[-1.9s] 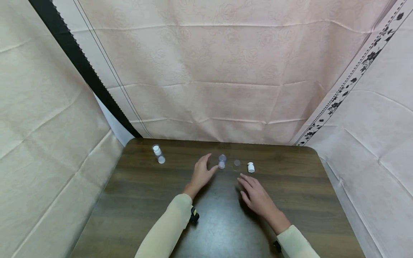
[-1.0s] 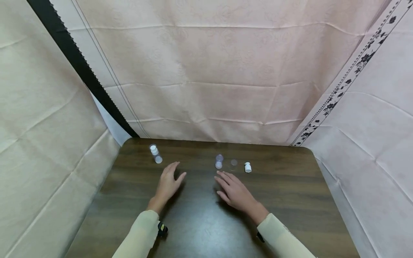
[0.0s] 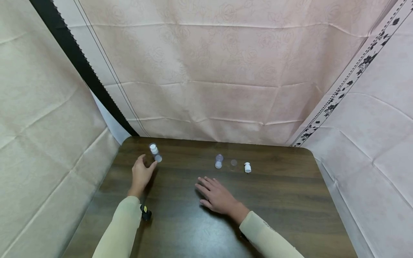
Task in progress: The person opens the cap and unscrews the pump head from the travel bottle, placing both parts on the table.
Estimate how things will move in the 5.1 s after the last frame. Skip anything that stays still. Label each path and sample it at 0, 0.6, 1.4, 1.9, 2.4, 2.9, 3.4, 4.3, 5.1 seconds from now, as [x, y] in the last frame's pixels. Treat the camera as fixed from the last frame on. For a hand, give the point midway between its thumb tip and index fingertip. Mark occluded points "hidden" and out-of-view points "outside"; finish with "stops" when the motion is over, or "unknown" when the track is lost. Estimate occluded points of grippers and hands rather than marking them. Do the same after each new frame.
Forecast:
clear travel bottle: [157, 156] [157, 156] [156, 156] [157, 160] [165, 164] [177, 169] [189, 174] [212, 177] [224, 181]
white pump head: [154, 149] [154, 149] [154, 149] [157, 153] [166, 156] [181, 162] [196, 168] [222, 176] [233, 181]
clear plastic cap: [153, 147] [153, 147] [153, 147] [156, 151] [167, 154] [183, 160] [198, 166] [225, 176] [236, 181]
left hand: [149, 158] [153, 153] [156, 153] [158, 158] [167, 162] [180, 167] [192, 173] [212, 178] [220, 181]

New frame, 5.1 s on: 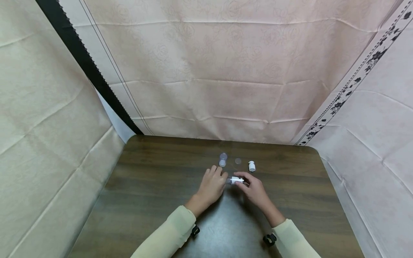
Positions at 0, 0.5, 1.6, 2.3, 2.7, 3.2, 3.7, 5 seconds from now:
clear travel bottle: [228, 180] [229, 181] [229, 184] [217, 181] [215, 180] [212, 179] stops
white pump head: [237, 180] [237, 181] [237, 185] [227, 179] [225, 178] [221, 177] stops
left hand: [224, 180] [225, 181] [226, 184] [217, 181] [215, 180] [212, 179] stops

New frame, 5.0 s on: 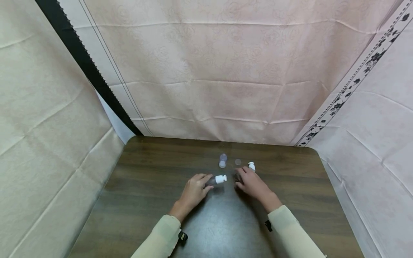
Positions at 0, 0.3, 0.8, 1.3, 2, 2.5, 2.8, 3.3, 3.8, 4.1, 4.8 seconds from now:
clear travel bottle: [211, 181] [215, 182] [222, 184] [230, 185] stops
white pump head: [221, 179] [224, 181] [232, 182] [239, 185] stops
left hand: [212, 182] [214, 182] [221, 183] [228, 184] stops
right hand: [234, 177] [235, 178] [239, 180] [238, 182] [237, 184] [238, 184] [237, 182] [238, 181] [238, 184] [237, 185] [239, 180]

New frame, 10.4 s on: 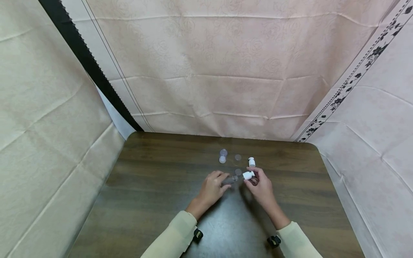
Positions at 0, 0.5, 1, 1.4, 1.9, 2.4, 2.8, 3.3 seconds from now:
clear travel bottle: [228, 181] [226, 179] [224, 178] [224, 178] [224, 178] [222, 176] [221, 172] [220, 168]
left hand: [229, 181] [226, 179] [224, 178] [223, 178] [223, 178] [223, 176] [222, 173] [220, 168]

